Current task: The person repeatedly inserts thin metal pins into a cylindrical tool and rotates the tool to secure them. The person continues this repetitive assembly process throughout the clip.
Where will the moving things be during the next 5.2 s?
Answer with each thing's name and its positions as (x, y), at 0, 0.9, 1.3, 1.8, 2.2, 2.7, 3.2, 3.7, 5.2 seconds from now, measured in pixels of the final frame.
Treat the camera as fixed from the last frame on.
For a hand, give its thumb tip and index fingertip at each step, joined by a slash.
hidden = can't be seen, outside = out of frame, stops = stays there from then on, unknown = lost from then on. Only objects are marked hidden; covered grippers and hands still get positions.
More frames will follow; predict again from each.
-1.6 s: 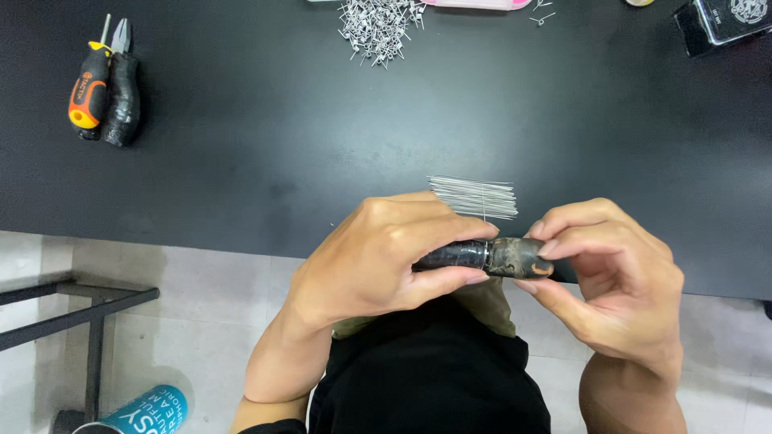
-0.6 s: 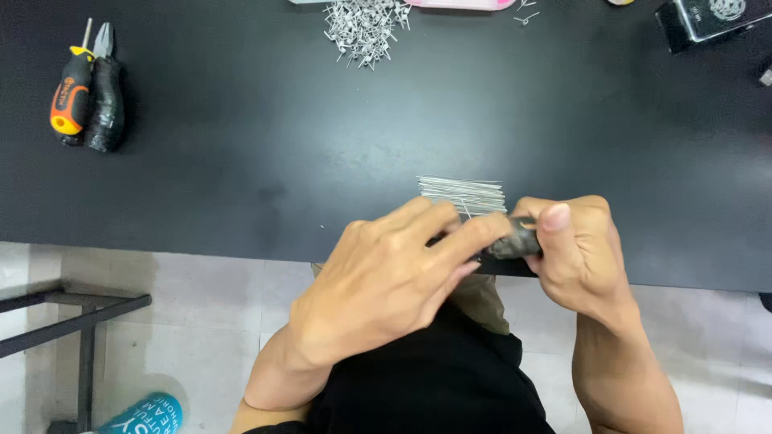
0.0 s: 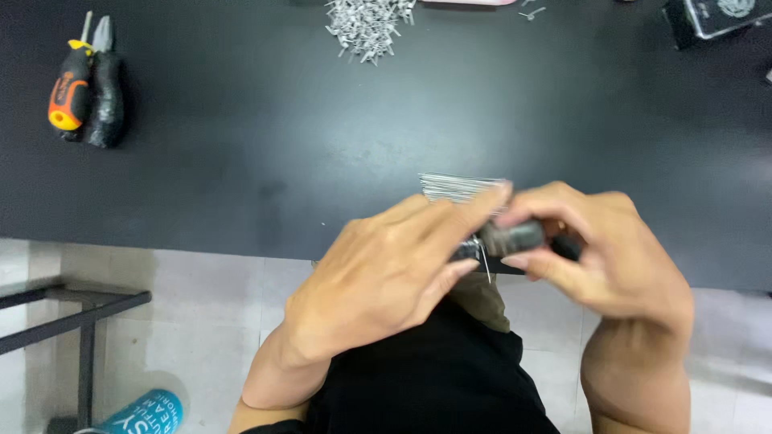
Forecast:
black taped tool with metal rod tip: (464, 250) (449, 250) (431, 239) (364, 153) (369, 195) (393, 239) (424, 277) (424, 281) (479, 266)
worn brown cylindrical winding tool: (514, 239) (550, 240) (561, 208) (550, 216) (558, 216) (623, 217) (587, 239) (575, 241) (522, 256)
thin metal pin: (485, 258) (475, 246) (460, 236) (399, 131) (403, 48) stops
thin metal pin: hidden hidden hidden hidden hidden (506, 220) (483, 278) (479, 279) (506, 298)
left hand: (471, 263)/(495, 193) (472, 279)/(480, 184) (453, 248)/(454, 228) (373, 169)/(388, 112) (398, 210)/(396, 123) (423, 256)/(450, 219) (443, 304)/(490, 259) (452, 311)/(484, 281) (483, 275)/(502, 234)
right hand: (514, 257)/(506, 223) (531, 262)/(559, 219) (515, 187)/(526, 183) (489, 218)/(512, 175) (504, 192)/(503, 195) (538, 207)/(553, 210) (513, 244)/(517, 245) (505, 244)/(509, 247) (561, 228)/(549, 283)

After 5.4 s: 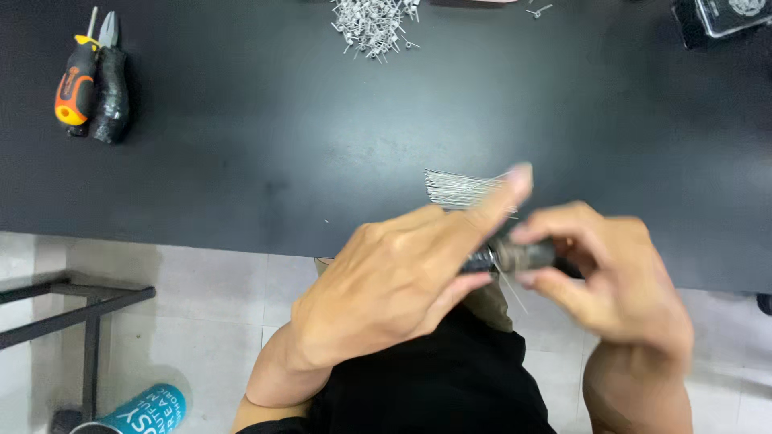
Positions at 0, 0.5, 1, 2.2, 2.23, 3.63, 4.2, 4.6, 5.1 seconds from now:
black taped tool with metal rod tip: (476, 260) (468, 245) (468, 246) (447, 247) (445, 246) (382, 194) (425, 270) (432, 274) (434, 278)
worn brown cylindrical winding tool: (523, 254) (523, 236) (517, 231) (581, 204) (580, 206) (569, 213) (613, 244) (596, 237) (594, 240)
thin metal pin: (509, 283) (477, 221) (487, 255) (479, 244) (477, 243) hidden hidden hidden hidden
left hand: (483, 279)/(516, 183) (473, 258)/(504, 223) (471, 256)/(481, 223) (470, 265)/(488, 192) (470, 263)/(486, 199) (418, 209)/(424, 147) (448, 298)/(494, 259) (452, 304)/(499, 262) (458, 309)/(492, 281)
right hand: (516, 277)/(524, 239) (566, 203)/(551, 266) (530, 272)/(516, 197) (537, 190)/(547, 176) (534, 189)/(544, 175) (521, 188)/(514, 193) (530, 248)/(534, 249) (523, 239)/(525, 242) (521, 244)/(523, 245)

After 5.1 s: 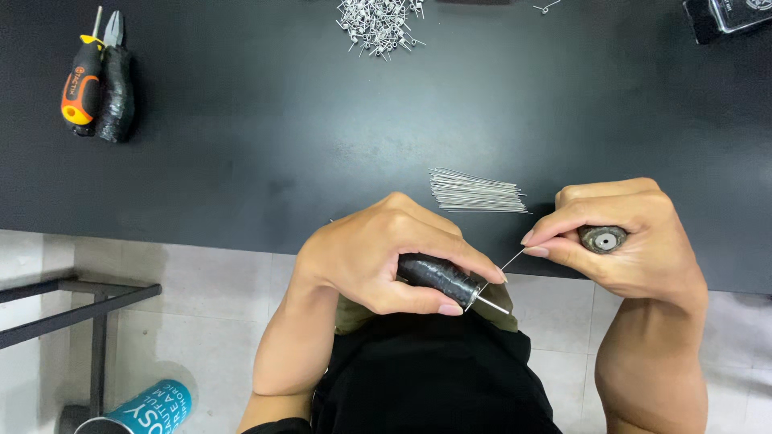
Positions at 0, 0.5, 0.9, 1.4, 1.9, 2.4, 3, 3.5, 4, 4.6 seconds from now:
black taped tool with metal rod tip: (438, 277) (445, 252) (449, 253) (454, 255) (487, 265) (479, 253) (474, 251) (466, 247) (451, 249) (423, 226)
worn brown cylindrical winding tool: (602, 239) (547, 251) (528, 258) (524, 258) (534, 254) (524, 243) (525, 238) (517, 236) (594, 205) (576, 211)
thin metal pin: (496, 276) (497, 223) (494, 221) (489, 218) (517, 289) (494, 248) (494, 260) (487, 240) (482, 247) (460, 222)
left hand: (463, 308)/(498, 281) (481, 288)/(497, 231) (482, 273)/(494, 229) (480, 276)/(490, 231) (490, 275)/(509, 232) (481, 268)/(526, 184) (478, 265)/(496, 219) (473, 265)/(496, 168) (474, 275)/(491, 185) (446, 237)/(451, 212)
right hand: (527, 243)/(529, 244) (548, 268)/(569, 239) (516, 281)/(539, 265) (516, 273)/(551, 255) (531, 308)/(548, 220) (553, 249)/(519, 240) (527, 276)/(529, 225) (530, 234)/(544, 257) (564, 209)/(577, 186) (534, 185)/(537, 192)

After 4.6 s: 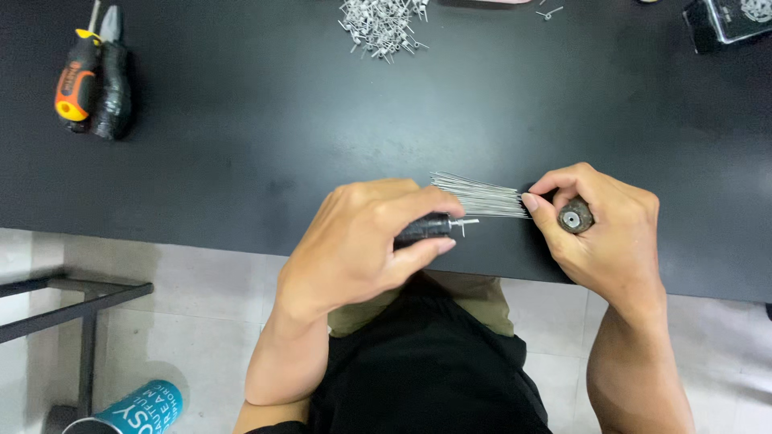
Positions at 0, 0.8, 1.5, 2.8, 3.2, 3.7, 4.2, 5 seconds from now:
black taped tool with metal rod tip: (423, 229) (391, 203) (433, 282) (448, 257) (456, 260) (481, 266) (467, 247) (473, 250)
worn brown cylindrical winding tool: (575, 216) (573, 219) (604, 244) (551, 265) (528, 265) (535, 264) (525, 243) (523, 235)
thin metal pin: hidden hidden (496, 285) (499, 223) (496, 223) (507, 311) (481, 227) (492, 258)
left hand: (446, 241)/(452, 215) (426, 219)/(437, 159) (453, 313)/(509, 268) (487, 277)/(498, 232) (486, 279)/(498, 232) (496, 285)/(518, 222) (473, 263)/(516, 224) (476, 262)/(485, 226)
right hand: (534, 190)/(537, 197) (523, 193)/(518, 198) (530, 251)/(530, 254) (527, 290)/(574, 262) (519, 280)/(552, 265) (573, 250)/(546, 274) (573, 225)/(510, 229) (533, 292)/(526, 203)

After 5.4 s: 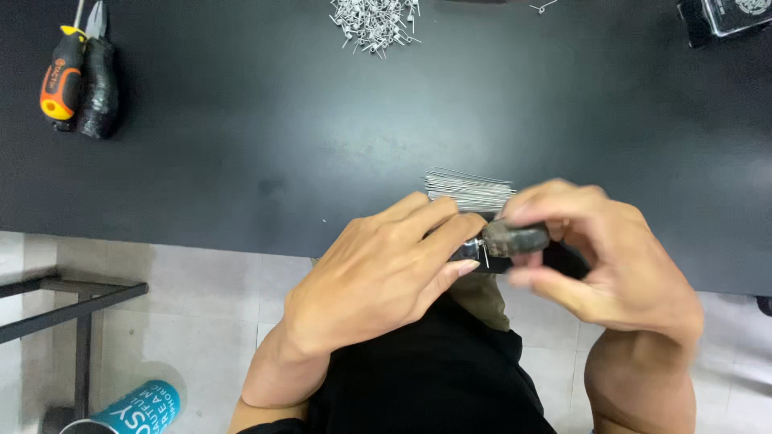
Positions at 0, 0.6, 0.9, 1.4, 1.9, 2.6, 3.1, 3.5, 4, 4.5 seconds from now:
black taped tool with metal rod tip: (464, 250) (445, 250) (438, 246) (424, 237) (412, 231) (373, 196) (385, 221) (383, 223) (431, 275) (430, 278)
worn brown cylindrical winding tool: (515, 237) (562, 233) (584, 204) (576, 207) (575, 208) (567, 219) (607, 210) (613, 210) (599, 238) (597, 242)
thin metal pin: (485, 253) (476, 248) (472, 243) (461, 234) (450, 227) hidden hidden hidden hidden hidden
thin metal pin: hidden hidden hidden hidden hidden hidden (494, 194) (499, 197) (489, 277) (488, 279)
left hand: (470, 263)/(474, 229) (473, 277)/(482, 188) (464, 259)/(474, 211) (446, 251)/(454, 221) (439, 243)/(443, 217) (403, 206)/(412, 130) (418, 240)/(439, 191) (413, 242)/(436, 198) (449, 302)/(501, 259) (455, 310)/(488, 283)
right hand: (510, 278)/(517, 219) (550, 251)/(584, 209) (537, 180)/(554, 179) (534, 181)/(547, 188) (531, 182)/(543, 190) (512, 190)/(510, 193) (533, 186)/(538, 192) (536, 193)/(541, 197) (523, 237)/(524, 240) (521, 244)/(523, 245)

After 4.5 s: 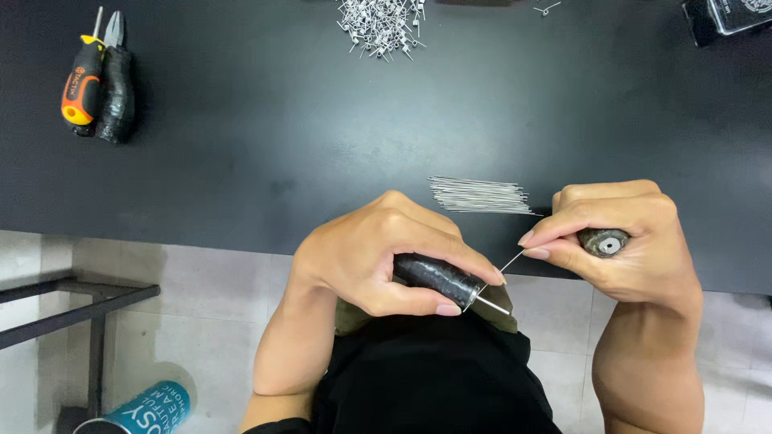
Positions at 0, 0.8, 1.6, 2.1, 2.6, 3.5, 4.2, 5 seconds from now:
black taped tool with metal rod tip: (437, 276) (448, 249) (460, 256) (482, 260) (467, 243) (477, 259) (448, 250) (352, 141)
worn brown cylindrical winding tool: (603, 241) (549, 252) (526, 257) (530, 255) (530, 241) (528, 252) (586, 203) (568, 218)
thin metal pin: (495, 277) (495, 209) (483, 224) (501, 257) (483, 223) (496, 262) (481, 247) (392, 93)
left hand: (461, 308)/(494, 281) (485, 267)/(493, 222) (489, 278)/(489, 230) (481, 279)/(523, 189) (474, 263)/(511, 226) (482, 275)/(485, 240) (476, 270)/(491, 191) (366, 154)/(364, 59)
right hand: (527, 244)/(529, 244) (526, 273)/(566, 251) (518, 284)/(549, 245) (533, 263)/(523, 238) (575, 216)/(516, 252) (534, 255)/(513, 240) (552, 198)/(560, 171) (506, 214)/(526, 169)

